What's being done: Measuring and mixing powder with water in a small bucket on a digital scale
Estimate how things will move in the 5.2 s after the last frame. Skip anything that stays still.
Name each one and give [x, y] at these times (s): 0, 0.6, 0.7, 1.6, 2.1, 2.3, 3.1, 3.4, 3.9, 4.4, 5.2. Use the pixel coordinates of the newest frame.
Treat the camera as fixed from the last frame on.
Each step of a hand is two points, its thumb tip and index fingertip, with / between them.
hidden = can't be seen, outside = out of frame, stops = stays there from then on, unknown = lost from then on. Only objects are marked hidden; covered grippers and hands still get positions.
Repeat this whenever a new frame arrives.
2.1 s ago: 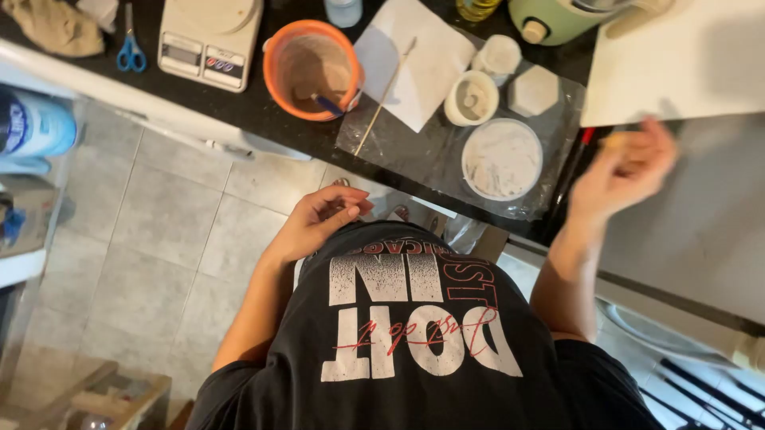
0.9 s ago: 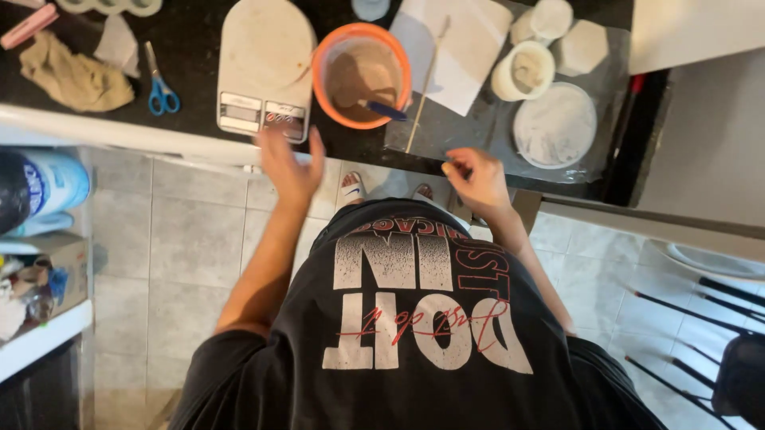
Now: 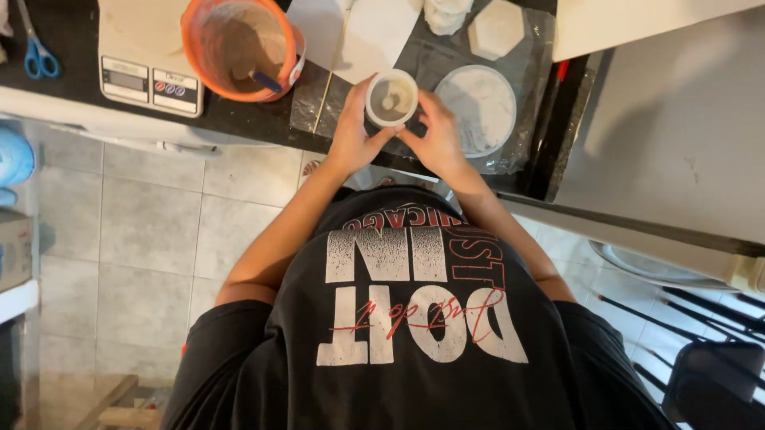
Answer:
white cylindrical mold cup: [391, 98] [386, 103] [387, 108] [383, 103] [382, 106] [383, 116] [384, 112] [385, 110] [384, 113] [378, 112] [380, 123]
left hand: [403, 124]/[382, 76] [401, 133]/[378, 75] [401, 139]/[376, 79] [399, 132]/[372, 75] [403, 132]/[376, 77] [399, 133]/[375, 82] [381, 148]/[376, 88] [408, 140]/[384, 77] [401, 138]/[380, 84] [384, 141]/[361, 85] [395, 148]/[376, 95]
right hand: [396, 125]/[410, 89] [390, 131]/[401, 95] [388, 137]/[404, 95] [387, 131]/[401, 93] [384, 127]/[405, 82] [384, 131]/[403, 93] [380, 147]/[410, 97] [383, 130]/[406, 86] [384, 133]/[404, 98] [374, 143]/[405, 102] [373, 140]/[394, 98]

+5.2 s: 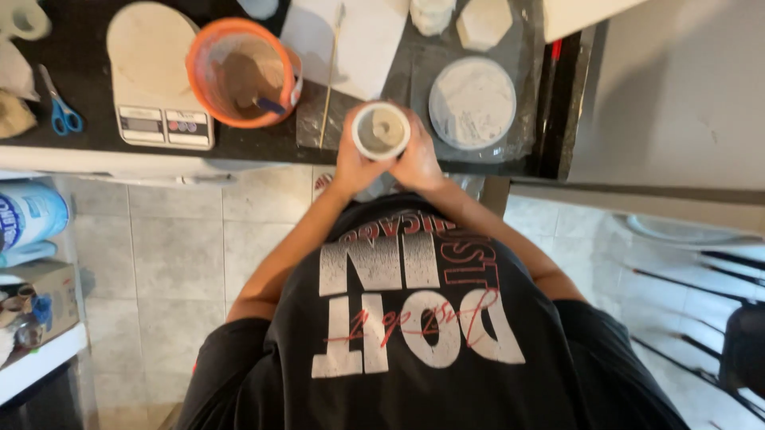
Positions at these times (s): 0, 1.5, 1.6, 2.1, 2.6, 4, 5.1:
white cylindrical mold cup: [381, 131] [384, 127] [383, 127] [382, 127] [381, 130] [377, 131] [404, 64]
left hand: [399, 153]/[374, 105] [395, 144]/[370, 109] [394, 145]/[369, 109] [394, 145]/[368, 108] [395, 147]/[368, 111] [392, 146]/[365, 111] [417, 75]/[379, 40]
right hand: [377, 148]/[392, 105] [484, 146]/[482, 153] [484, 147]/[481, 153] [486, 147]/[483, 152] [483, 152]/[481, 158] [573, 61]/[546, 58] [558, 87]/[534, 79]

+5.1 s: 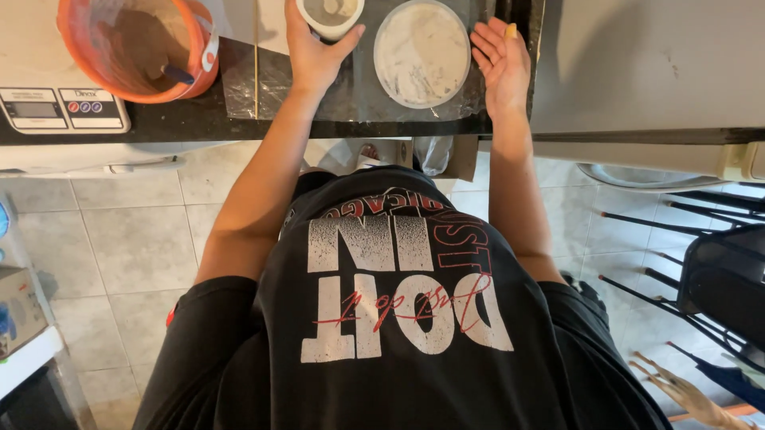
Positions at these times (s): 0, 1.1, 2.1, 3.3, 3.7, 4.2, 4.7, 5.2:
white cylindrical mold cup: [330, 11] [325, 27] [325, 27] [325, 27] [325, 27] [325, 27] [325, 27] [322, 11]
wooden skewer: [256, 60] [256, 60] [256, 53] [500, 38] [501, 41] [407, 96] [275, 63] [264, 41]
left hand: [360, 24]/outside [365, 70]/[371, 74] [271, 93]/[246, 91] [351, 123]/[344, 135] [351, 122]/[345, 132] [328, 133]/[324, 148] [255, 152]/[261, 164] [337, 76]/[284, 8]
right hand: [515, 28]/[491, 20] [469, 30]/[460, 35] [460, 53]/[459, 41] [488, 33]/[491, 22] [487, 36]/[490, 28] [412, 119]/[411, 115] [263, 94]/[254, 55] [310, 59]/[352, 0]

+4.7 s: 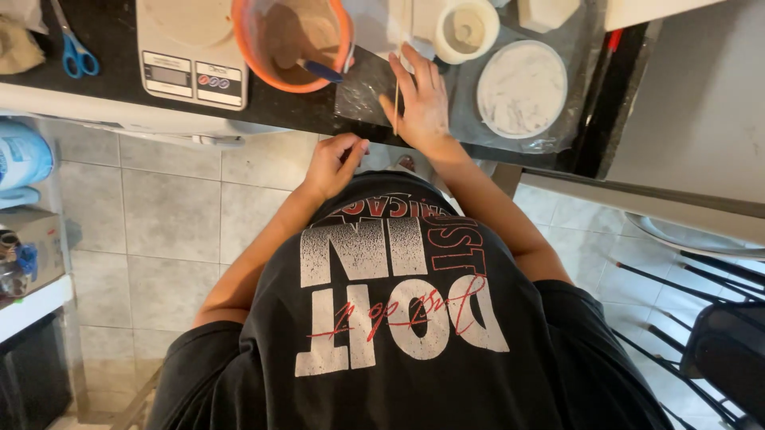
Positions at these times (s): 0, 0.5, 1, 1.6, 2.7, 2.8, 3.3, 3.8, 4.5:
wooden skewer: [398, 66] [393, 44] stops
small orange bucket with a blue-handled utensil: [294, 36] [294, 36] [294, 36] [294, 36] [294, 36] [294, 36] [260, 12] outside outside
left hand: [364, 143]/[363, 155] [456, 88]/[425, 18] [473, 73]/[454, 14] [474, 76]/[455, 17] [204, 88]/[205, 89] [234, 83]/[247, 89] [226, 43]/[230, 67] [113, 3]/[131, 36] [214, 96]/[139, 58]
right hand: [381, 92]/[390, 56] [432, 68]/[489, 24] [449, 63]/[486, 33] [450, 63]/[486, 33] [370, 125]/[378, 97] [363, 141]/[366, 121] [364, 153]/[363, 139] [339, 151]/[336, 134] [258, 104]/[254, 62]

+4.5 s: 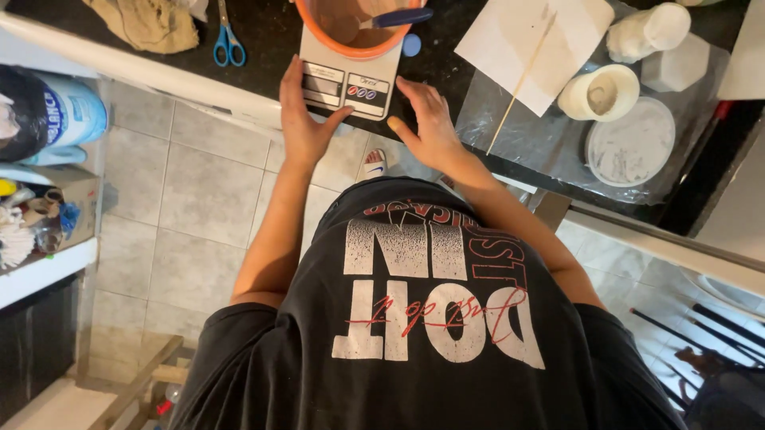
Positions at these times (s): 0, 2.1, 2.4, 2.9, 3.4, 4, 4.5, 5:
white digital kitchen scale: [351, 60] [366, 56] [369, 56] [369, 56] [384, 66] stops
left hand: [351, 105]/[299, 61] [371, 110]/[320, 77] [370, 109]/[316, 77] [369, 109]/[316, 77] [430, 170]/[438, 165] [495, 240]/[499, 238] [452, 250]/[446, 244] [432, 210]/[433, 210]

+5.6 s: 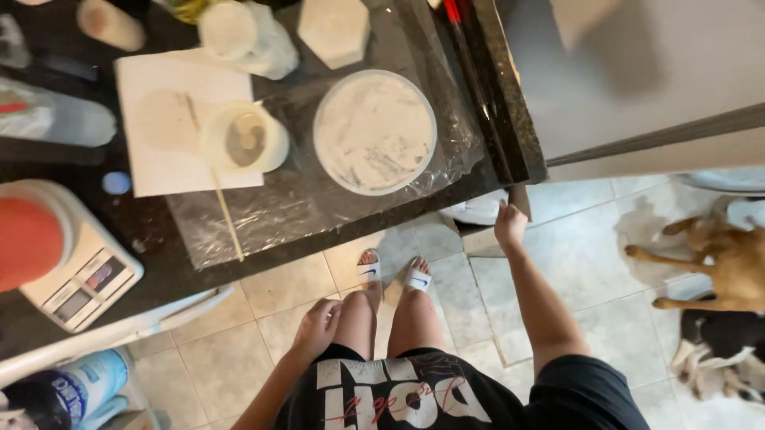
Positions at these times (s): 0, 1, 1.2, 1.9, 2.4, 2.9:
translucent plastic bag of powder: [476, 210] outside outside outside outside outside
left hand: [337, 310]/[340, 304] [214, 390]/[218, 394] outside outside outside outside
right hand: [501, 201]/[505, 214] [294, 423]/outside outside outside outside outside

